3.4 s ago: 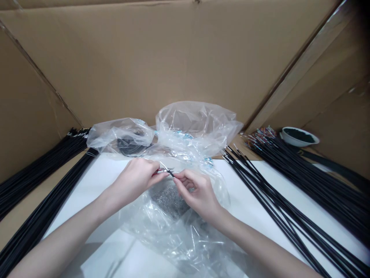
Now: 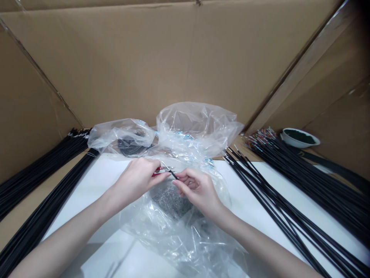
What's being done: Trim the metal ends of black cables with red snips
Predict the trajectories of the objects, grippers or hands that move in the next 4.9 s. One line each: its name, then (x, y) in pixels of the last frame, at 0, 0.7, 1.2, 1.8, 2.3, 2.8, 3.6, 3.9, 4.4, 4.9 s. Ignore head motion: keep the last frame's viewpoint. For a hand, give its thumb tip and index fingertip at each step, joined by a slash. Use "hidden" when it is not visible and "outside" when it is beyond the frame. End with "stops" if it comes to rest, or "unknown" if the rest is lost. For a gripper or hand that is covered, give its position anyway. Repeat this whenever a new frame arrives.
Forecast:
black cable with metal tip: (175, 176) (176, 172) (176, 174) (175, 176) (176, 174) (174, 176) (199, 209) (201, 207) (201, 211) (202, 213)
left hand: (168, 173)/(154, 177) (167, 173)/(153, 175) (166, 172)/(153, 176) (167, 171)/(156, 177) (164, 175)/(147, 180) (168, 174)/(157, 179) (168, 173)/(156, 180) (166, 180)/(154, 178) (168, 178)/(158, 181) (168, 180)/(155, 183)
right hand: (174, 181)/(176, 179) (178, 175)/(177, 177) (177, 176)/(176, 180) (175, 176)/(176, 179) (176, 176)/(180, 181) (173, 178)/(177, 184) (173, 178)/(175, 184) (174, 177)/(175, 184) stops

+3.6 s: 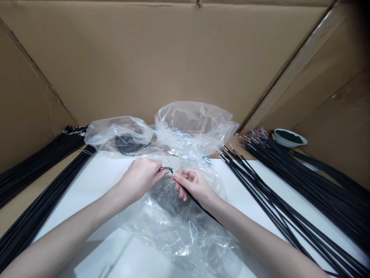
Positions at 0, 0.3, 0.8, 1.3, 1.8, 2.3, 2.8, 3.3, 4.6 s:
black cable with metal tip: (198, 204) (199, 202) (200, 206) (201, 208) (201, 209) (204, 214) (204, 216) (206, 218) (218, 218)
right hand: (173, 174)/(174, 180) (173, 173)/(174, 181) (175, 174)/(175, 183) (175, 175)/(173, 183) (175, 175)/(174, 184) (174, 177)/(173, 184) (175, 177)/(173, 186) (176, 176)/(173, 186) (181, 175)/(183, 176)

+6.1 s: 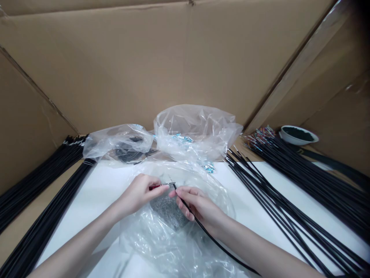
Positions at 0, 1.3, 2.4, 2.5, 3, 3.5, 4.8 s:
red snips: (157, 185) (153, 182) (151, 181) (153, 182) (153, 183) (152, 181) (153, 180)
black cable with metal tip: (208, 234) (204, 240) (204, 242) (204, 241) (203, 242) (204, 241) (203, 237)
left hand: (168, 186)/(152, 195) (163, 186)/(150, 192) (163, 184)/(149, 189) (164, 186)/(151, 191) (164, 185)/(147, 191) (164, 186)/(152, 190) (163, 182)/(149, 188)
right hand: (176, 190)/(171, 197) (169, 191)/(171, 194) (170, 189)/(172, 191) (170, 190)/(174, 192) (167, 191)/(174, 193) (167, 190)/(175, 192) (168, 186)/(176, 187)

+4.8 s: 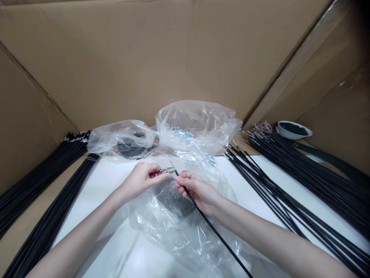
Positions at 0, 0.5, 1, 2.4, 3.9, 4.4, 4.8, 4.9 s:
right hand: (173, 178)/(180, 178) (173, 179)/(179, 180) (174, 179)/(180, 178) (178, 176)/(182, 178) (179, 174)/(176, 179) (179, 177)/(176, 182) (180, 180)/(179, 181) (180, 182)/(180, 181)

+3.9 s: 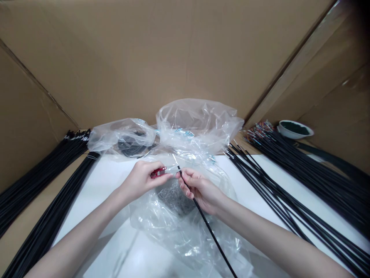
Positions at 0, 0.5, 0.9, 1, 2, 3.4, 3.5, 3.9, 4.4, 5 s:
left hand: (170, 175)/(159, 178) (169, 175)/(158, 182) (168, 171)/(158, 178) (168, 173)/(159, 178) (171, 175)/(158, 183) (166, 184)/(158, 180) (168, 183)/(160, 179) (169, 181)/(160, 181) (170, 179)/(160, 183) (169, 174)/(160, 181)
right hand: (180, 173)/(177, 177) (179, 175)/(177, 180) (180, 179)/(180, 180) (180, 181)/(180, 180) (179, 181)/(178, 183) (183, 179)/(183, 190) (182, 180)/(183, 188) (179, 186)/(180, 188) (180, 191)/(179, 187) (180, 189)/(180, 183)

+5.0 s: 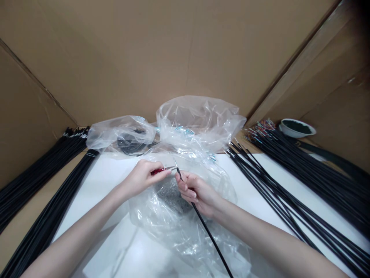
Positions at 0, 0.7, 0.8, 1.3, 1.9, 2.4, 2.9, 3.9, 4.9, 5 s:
red snips: (160, 171) (159, 172) (159, 172) (160, 172) (155, 164) (152, 166) (166, 193) (144, 201) stops
black cable with metal tip: (204, 224) (203, 225) (203, 225) (203, 226) (208, 232) (211, 243) (211, 267) (298, 198) (340, 247) hidden
left hand: (169, 172)/(159, 179) (169, 175)/(156, 180) (168, 176)/(155, 180) (170, 174)/(155, 181) (165, 167)/(154, 175) (160, 168)/(148, 176) (185, 202)/(174, 209) (156, 205)/(147, 213) (149, 209)/(144, 212) (150, 208)/(144, 211)
right hand: (180, 187)/(180, 182) (178, 174)/(177, 183) (178, 175)/(177, 184) (178, 176)/(178, 184) (178, 177)/(179, 182) (180, 176)/(177, 179) (175, 171)/(175, 174) (250, 131)/(252, 135) (279, 192)/(282, 189) (288, 188)/(293, 187)

